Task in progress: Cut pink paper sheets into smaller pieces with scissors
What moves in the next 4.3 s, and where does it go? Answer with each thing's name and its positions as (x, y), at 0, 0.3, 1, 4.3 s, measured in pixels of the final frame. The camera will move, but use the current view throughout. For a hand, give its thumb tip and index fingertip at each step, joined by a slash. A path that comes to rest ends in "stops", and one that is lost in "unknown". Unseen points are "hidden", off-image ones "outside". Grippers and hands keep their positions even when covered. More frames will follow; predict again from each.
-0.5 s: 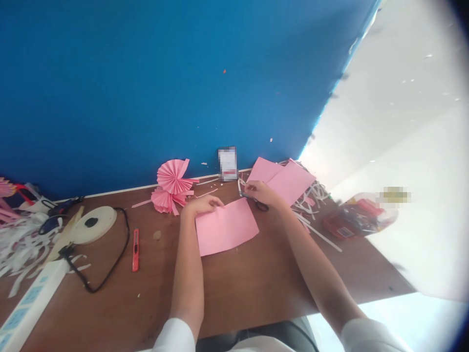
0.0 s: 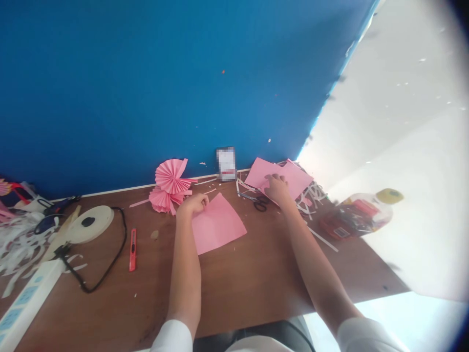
pink paper sheet: (216, 225) (214, 223) (213, 223) (200, 254)
left hand: (200, 211)/(207, 207) (202, 211)/(206, 208) (219, 208)/(215, 205) (231, 188)/(230, 190)

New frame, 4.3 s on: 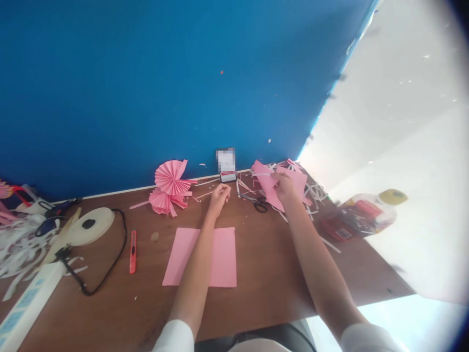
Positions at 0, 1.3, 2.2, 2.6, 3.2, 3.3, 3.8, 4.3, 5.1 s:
pink paper sheet: hidden (240, 213) (235, 199) stops
stack of pink paper sheets: (295, 184) (295, 184) (302, 198) (303, 200) (303, 200) (303, 200) (305, 203) (304, 206) (282, 178)
left hand: (231, 189)/(230, 191) (235, 200)/(239, 193) (222, 195)/(222, 179) (221, 197)/(224, 183) stops

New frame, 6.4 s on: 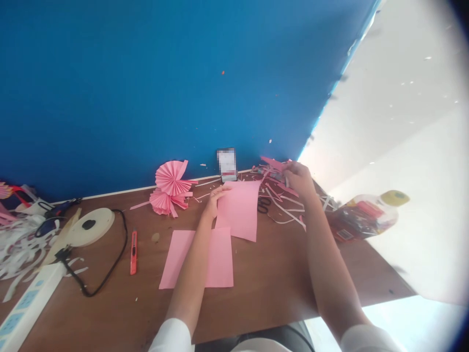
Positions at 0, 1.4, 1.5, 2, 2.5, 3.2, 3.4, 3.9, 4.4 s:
pink paper sheet: (238, 208) (233, 216) (235, 215) (244, 222) (239, 230) (244, 232) stops
stack of pink paper sheets: (279, 172) (282, 180) (285, 181) (285, 183) (291, 181) stops
left hand: (226, 194)/(231, 189) (221, 217)/(216, 194) (222, 217)/(216, 193) (227, 216)/(223, 200) (234, 218)/(227, 210) (239, 218)/(232, 212) (239, 218)/(233, 212) (237, 210)/(231, 214) (237, 183)/(238, 189)
right hand: (285, 173)/(281, 169) (278, 195)/(270, 195) (282, 193)/(275, 193) (280, 178)/(273, 175) (258, 187)/(257, 190) (267, 178)/(267, 181) (255, 180)/(251, 182) (273, 177)/(272, 176) (253, 176)/(249, 171)

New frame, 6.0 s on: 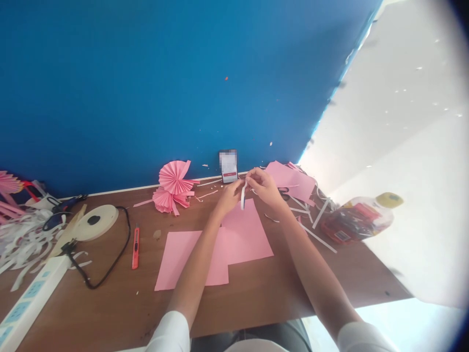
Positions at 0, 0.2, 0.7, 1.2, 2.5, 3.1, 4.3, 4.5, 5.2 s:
pink paper sheet: (245, 231) (245, 231) (245, 231) (245, 231) (252, 230) (247, 225) (246, 220) stops
thin white tape roll: (243, 196) (247, 195) (239, 187) (232, 184) (260, 173) (263, 178) (255, 188) stops
left hand: (247, 190)/(250, 184) (245, 191)/(249, 191) (239, 188)/(239, 181) (233, 183)/(232, 182) (251, 210)/(252, 205) (235, 205)/(234, 204) (228, 189)/(229, 190) (227, 185)/(234, 189) (230, 187)/(231, 188)
right hand: (248, 178)/(248, 179) (256, 173)/(255, 173) (259, 172)/(256, 166) (265, 194)/(267, 194) (263, 171)/(264, 180) (262, 175)/(264, 183) (252, 185)/(255, 195) (250, 189)/(253, 198) (248, 190)/(253, 199)

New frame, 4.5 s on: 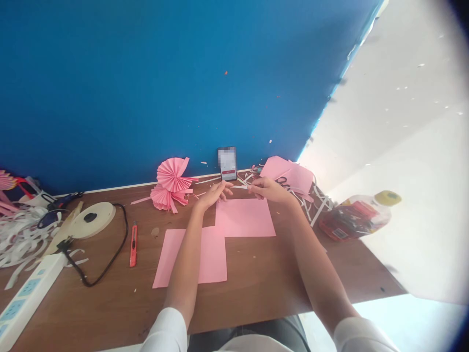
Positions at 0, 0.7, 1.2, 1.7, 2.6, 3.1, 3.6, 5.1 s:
thin white tape roll: (252, 188) (253, 187) (254, 188) (259, 191) (274, 198) hidden hidden hidden
left hand: (226, 182)/(233, 186) (229, 185)/(230, 185) (225, 190)/(226, 185) (220, 192)/(219, 187) (216, 198)/(214, 192) (215, 198)/(215, 193) (215, 199)/(215, 194) (214, 199)/(218, 199)
right hand: (249, 186)/(251, 195) (247, 187)/(252, 196) (249, 187)/(258, 195) (254, 188)/(258, 193) (269, 194)/(271, 192) (274, 193)/(278, 187) (274, 194)/(278, 185) (271, 194)/(273, 189)

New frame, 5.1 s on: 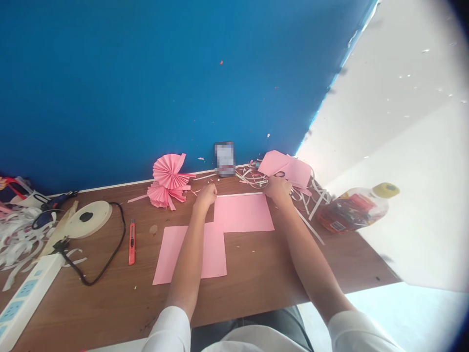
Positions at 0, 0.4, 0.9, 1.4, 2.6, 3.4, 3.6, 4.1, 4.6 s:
pink paper sheet: (243, 212) (243, 213) (243, 213) (236, 205) (231, 213) (237, 221) (233, 224) (233, 225) (236, 228)
left hand: (212, 196)/(216, 195) (213, 196)/(217, 196) (213, 196)/(217, 195) (206, 193)/(207, 190) (246, 187)/(245, 190) (241, 190)/(243, 189) (239, 190)/(241, 189) (239, 191)/(238, 192) (241, 192)/(244, 193)
right hand: (269, 189)/(271, 184) (269, 189)/(270, 184) (268, 190)/(268, 186) (264, 182)/(262, 181) (250, 185)/(246, 187) (246, 186)/(242, 188) (244, 186)/(240, 188) (244, 187)/(240, 189) (267, 173)/(263, 174)

